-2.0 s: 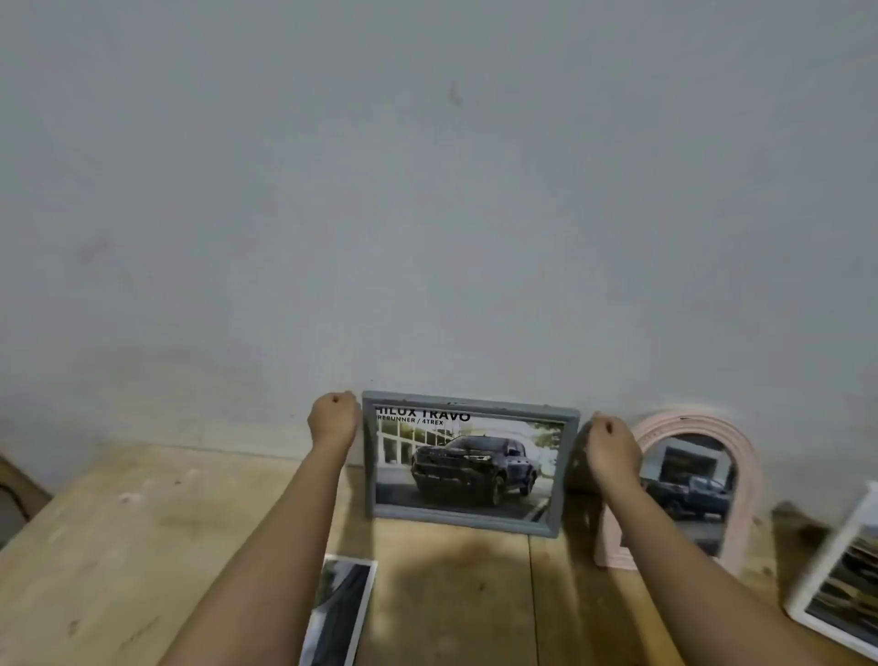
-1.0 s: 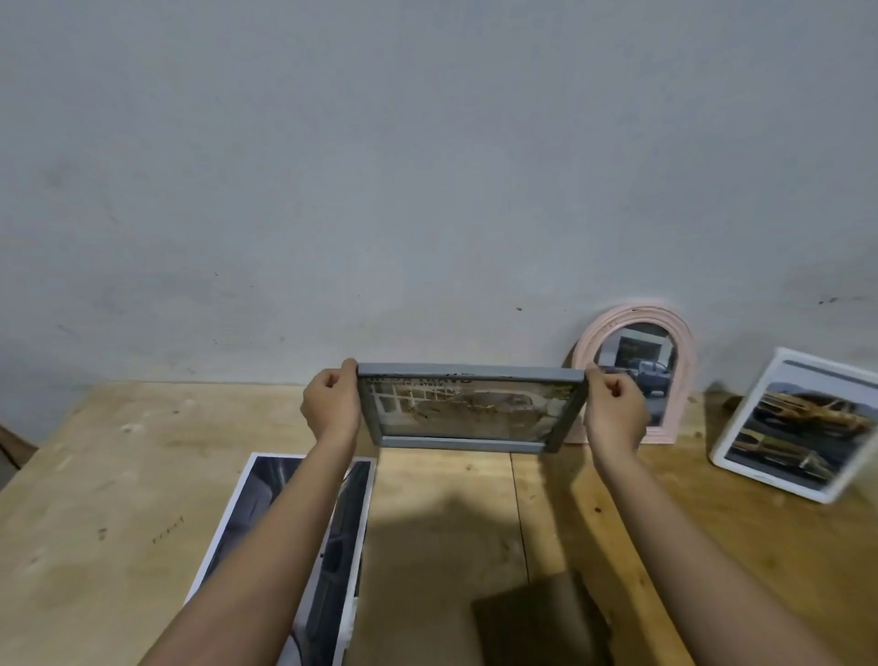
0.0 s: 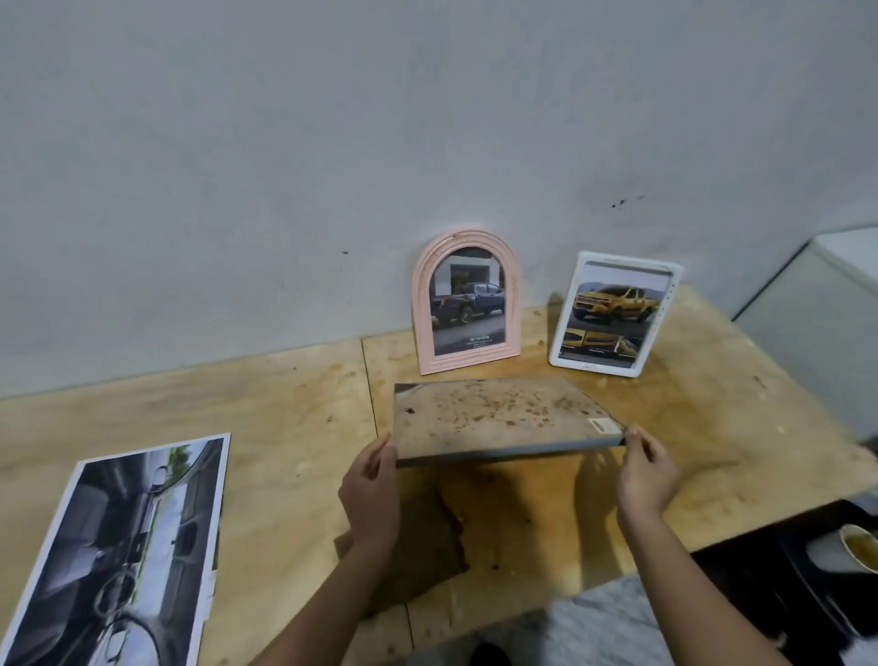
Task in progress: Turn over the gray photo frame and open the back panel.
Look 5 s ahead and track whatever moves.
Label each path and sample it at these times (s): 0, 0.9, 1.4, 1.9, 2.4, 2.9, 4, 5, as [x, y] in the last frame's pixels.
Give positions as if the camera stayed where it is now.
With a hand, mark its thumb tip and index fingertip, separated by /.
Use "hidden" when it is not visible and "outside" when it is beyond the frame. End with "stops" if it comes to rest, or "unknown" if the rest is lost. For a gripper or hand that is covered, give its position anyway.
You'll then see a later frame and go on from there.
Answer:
gray photo frame: [505, 437] [519, 450] [520, 451] [524, 453] [523, 445] [523, 448] [524, 456] [529, 461]
stained brown back panel: [501, 417] [520, 442] [520, 445] [525, 446] [520, 433] [519, 434] [522, 425] [530, 439]
olive-brown cloth: [409, 552] [409, 551] [392, 557] [347, 546] [339, 544] stops
left hand: [386, 443]/[386, 433] [411, 516]/[403, 505] [378, 517]/[379, 514] [359, 481]/[341, 463] [417, 397]/[411, 400] [418, 398]/[418, 399] [419, 405]/[417, 404] [432, 448]/[429, 448]
right hand: [634, 429]/[633, 425] [612, 486]/[614, 465] [590, 486]/[593, 461] [535, 470]/[528, 447] [448, 457]/[427, 411] [446, 449]/[426, 406] [446, 411]/[441, 397] [451, 419]/[444, 403]

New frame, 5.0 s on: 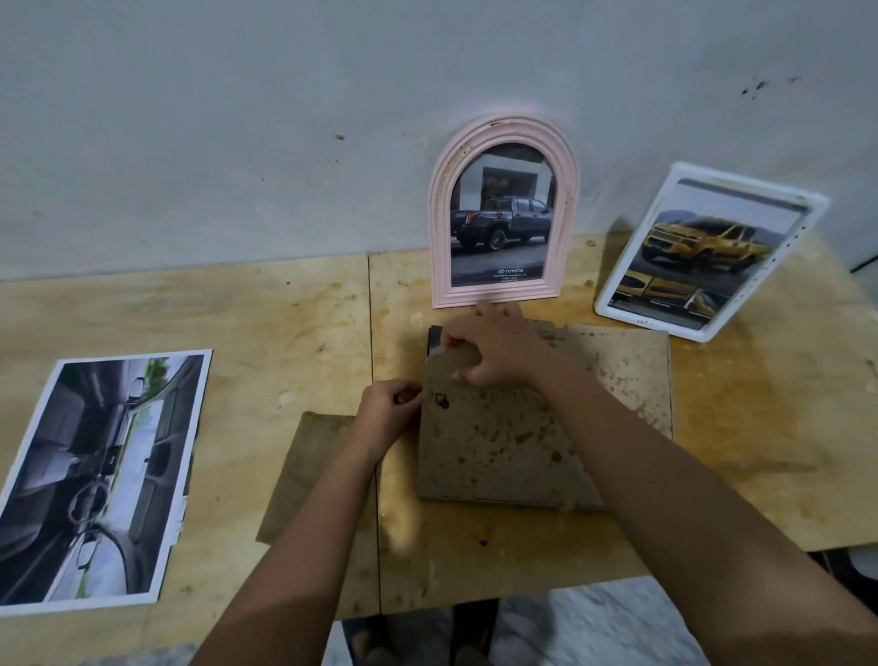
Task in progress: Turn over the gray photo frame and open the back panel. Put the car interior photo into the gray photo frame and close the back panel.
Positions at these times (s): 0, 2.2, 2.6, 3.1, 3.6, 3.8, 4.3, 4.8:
gray photo frame: [545, 420] [480, 436] [490, 437] stops
stained brown back panel: [546, 415] [747, 444] [751, 437] stops
Hilux truck and side mirror print: hidden [482, 436] [493, 438] [501, 436] [493, 437] [490, 437] [486, 434] [465, 432]
left hand: [429, 394]/[427, 391] [361, 455]/[360, 425] [378, 451]/[369, 429] [421, 424]/[400, 399] [402, 402]/[382, 376] [399, 406]/[400, 387] [381, 409]/[390, 392] [345, 417]/[349, 401]
right hand: [451, 369]/[446, 347] [827, 542]/[849, 561] [719, 493]/[765, 493] [566, 421]/[591, 376] [556, 416]/[573, 383] [556, 421]/[574, 384] [560, 413]/[590, 378] [573, 398]/[569, 399]

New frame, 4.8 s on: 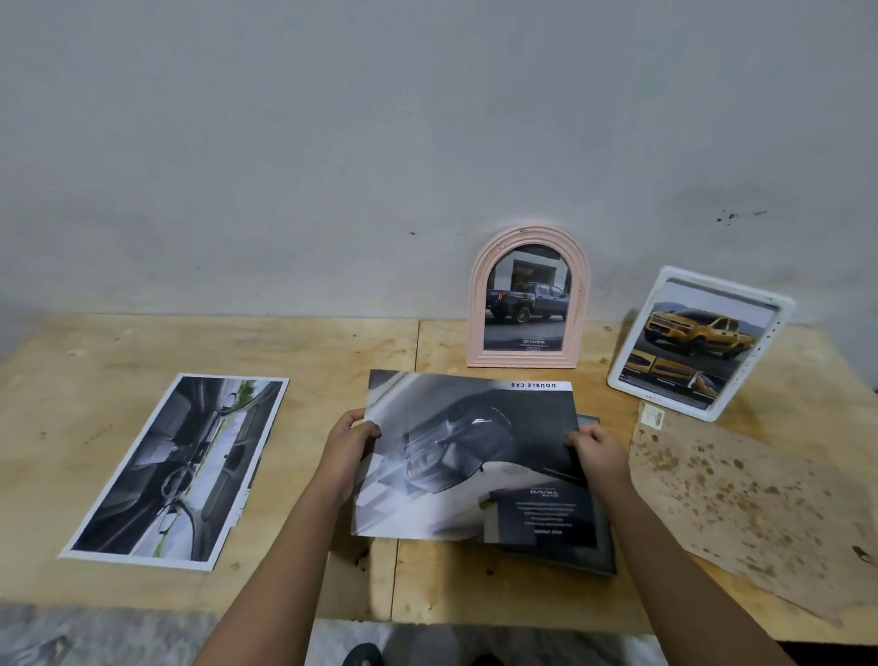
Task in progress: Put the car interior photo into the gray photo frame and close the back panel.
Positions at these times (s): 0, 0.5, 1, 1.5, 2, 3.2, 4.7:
Hilux truck and side mirror print: [472, 457] [299, 425] [84, 464] [53, 472] [22, 478] [52, 449] [52, 449]
car interior photo: [188, 467] [188, 467] [188, 467] [188, 467] [215, 485] [217, 477] [185, 450]
left hand: [375, 432]/[380, 420] [172, 460]/[176, 454] outside outside outside [119, 437]/[119, 442] [83, 455]/[81, 447]
right hand: [567, 439]/[564, 440] [392, 426]/[383, 423] [137, 407]/[137, 398] [104, 408]/[106, 395] [144, 395]/[160, 377] [247, 418]/[247, 417] [189, 428]/[214, 415]

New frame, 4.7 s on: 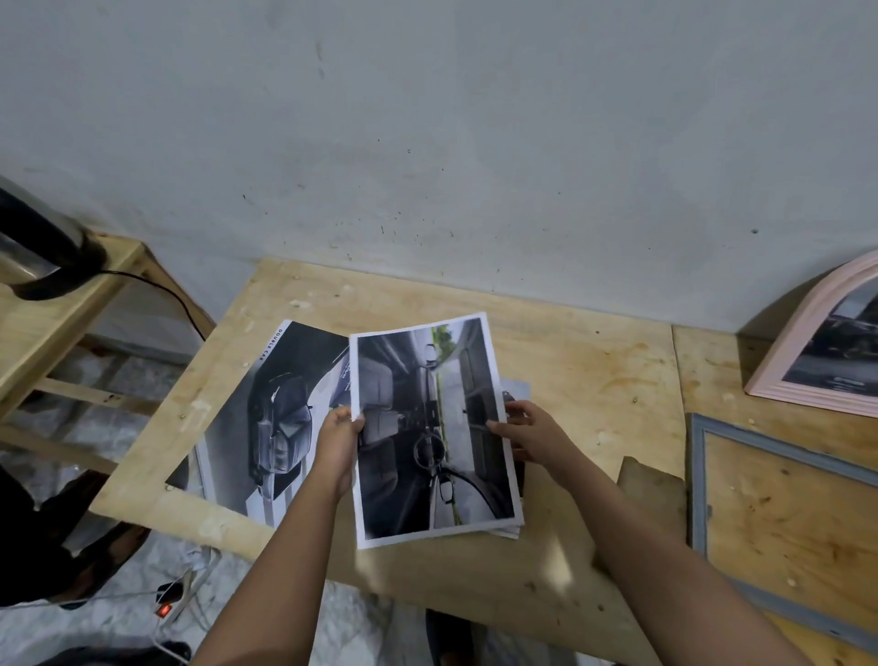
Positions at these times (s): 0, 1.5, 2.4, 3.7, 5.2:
car interior photo: [431, 428] [876, 563] [790, 539] [818, 555] [817, 542]
left hand: [361, 422]/[364, 415] [841, 578]/[802, 528] [732, 505]/[718, 472] [752, 506]/[738, 494] [765, 522]/[734, 476]
right hand: [485, 422]/[496, 408] outside outside outside outside

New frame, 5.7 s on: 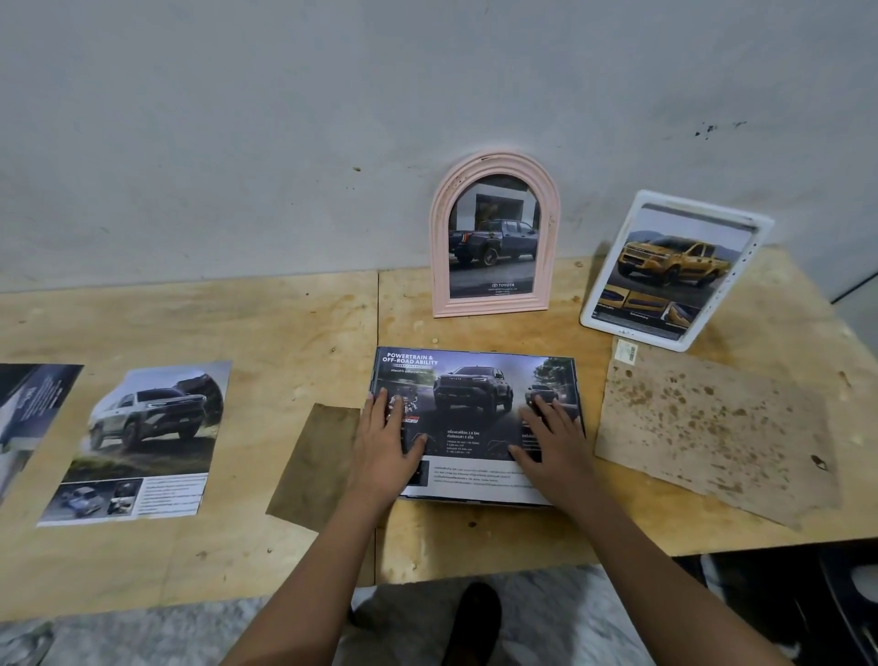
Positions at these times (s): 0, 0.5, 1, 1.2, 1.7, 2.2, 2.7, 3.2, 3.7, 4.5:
gray photo frame: [477, 427] [477, 427] [472, 430] [466, 430] [455, 433] [481, 424] stops
stained brown back panel: [713, 430] [713, 430] [713, 430] [713, 430] [713, 430] [700, 423] [718, 451] [692, 465] [510, 433] [473, 427]
car interior photo: [476, 426] [475, 429] [474, 428] [468, 428] [456, 430] [485, 417] stops
left hand: [425, 427]/[395, 387] [408, 428]/[384, 393] [387, 411]/[375, 384] [372, 411]/[374, 391] [399, 397]/[400, 365] [632, 386]/[612, 371] [643, 378]/[614, 389] [610, 377]/[602, 389] [410, 395]/[415, 397] [380, 403]/[367, 387]
right hand: [510, 440]/[523, 400] [518, 445]/[532, 416] [570, 453]/[594, 447] [573, 456]/[590, 459] [609, 435]/[612, 438] [797, 467]/[829, 480] [831, 496]/[857, 523] [829, 523]/[849, 553] [613, 432]/[625, 439] [564, 424]/[579, 441]

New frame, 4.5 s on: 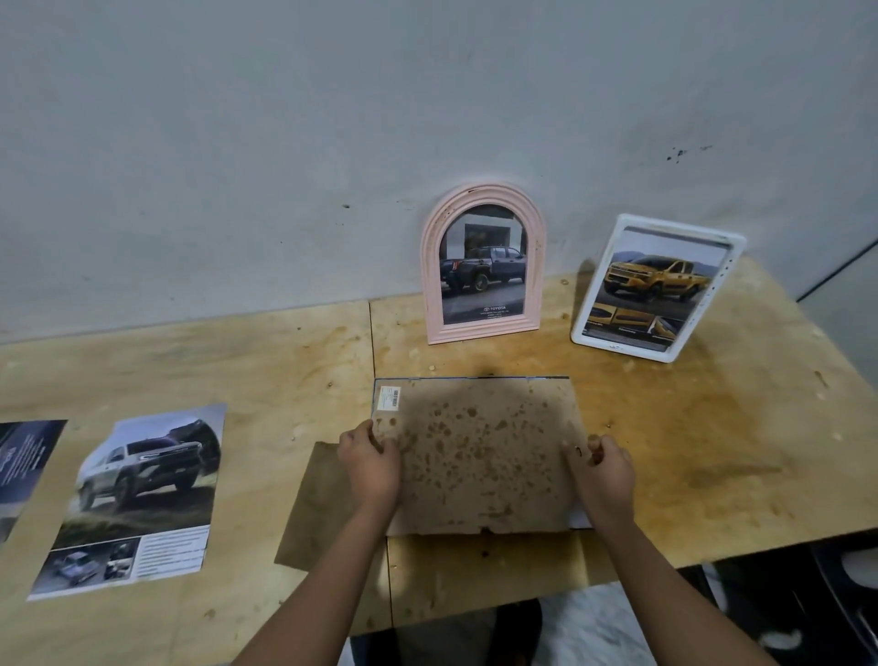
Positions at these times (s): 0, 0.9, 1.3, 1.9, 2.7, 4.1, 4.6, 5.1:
gray photo frame: [480, 456] [480, 456] [498, 458] stops
stained brown back panel: [480, 455] [482, 452] [496, 457] [501, 455] [498, 448] [502, 448] [499, 452] [495, 452]
left hand: [385, 438]/[371, 421] [386, 442]/[373, 423] [400, 456]/[404, 438] [450, 465]/[426, 417] [468, 502]/[437, 417] [420, 496]/[413, 419] [419, 503]/[410, 428] [468, 492]/[435, 418]
right hand: [568, 444]/[584, 461] [571, 444]/[590, 439] [578, 461]/[607, 435] [515, 471]/[545, 422] [495, 498]/[516, 426] [448, 512]/[471, 426] [446, 515]/[467, 432] [510, 491]/[546, 411]

